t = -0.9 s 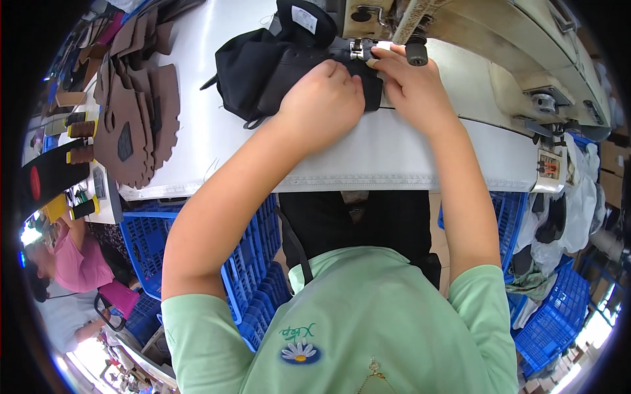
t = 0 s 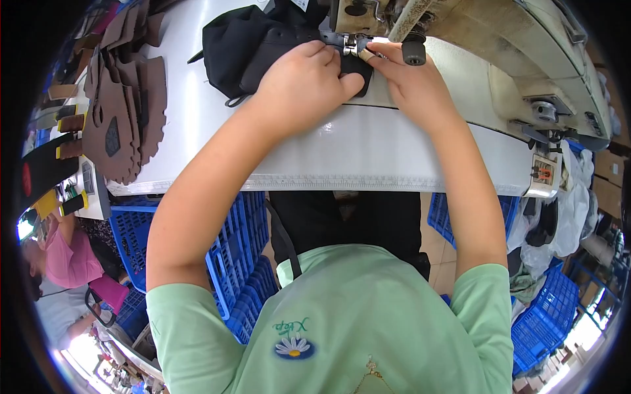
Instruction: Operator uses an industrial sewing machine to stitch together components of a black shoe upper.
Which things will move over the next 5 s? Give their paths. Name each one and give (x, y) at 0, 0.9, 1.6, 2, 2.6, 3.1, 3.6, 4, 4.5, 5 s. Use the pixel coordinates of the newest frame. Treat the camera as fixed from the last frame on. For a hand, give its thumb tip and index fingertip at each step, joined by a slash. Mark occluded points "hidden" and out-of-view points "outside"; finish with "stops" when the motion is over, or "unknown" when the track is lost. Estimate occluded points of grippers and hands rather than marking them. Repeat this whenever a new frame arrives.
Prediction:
black shoe upper: (271, 51) (269, 51) (274, 44) (278, 43) (284, 38) (291, 38) (304, 36) (305, 35) (307, 30) (306, 25)
left hand: (331, 86)/(335, 80) (320, 82)/(335, 67) (315, 88)/(334, 73) (315, 85)/(333, 73) (306, 75)/(328, 66) (337, 83)/(341, 66) (336, 86)/(341, 70) (334, 84)/(339, 68) (331, 76)/(336, 62) (331, 74)/(335, 63)

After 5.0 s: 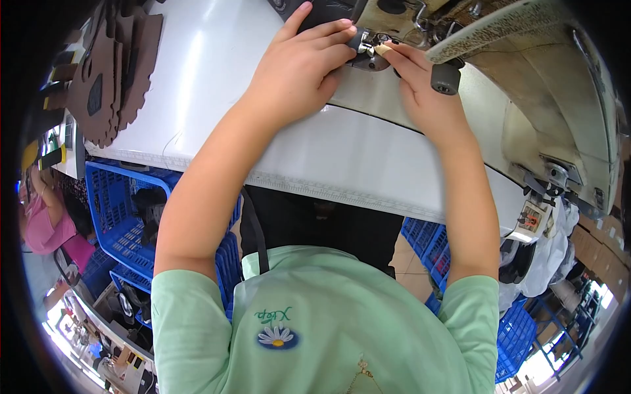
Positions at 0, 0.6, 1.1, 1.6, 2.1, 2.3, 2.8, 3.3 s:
black shoe upper: (325, 8) (327, 9) (325, 11) (321, 6) (319, 1) (321, 0) outside outside

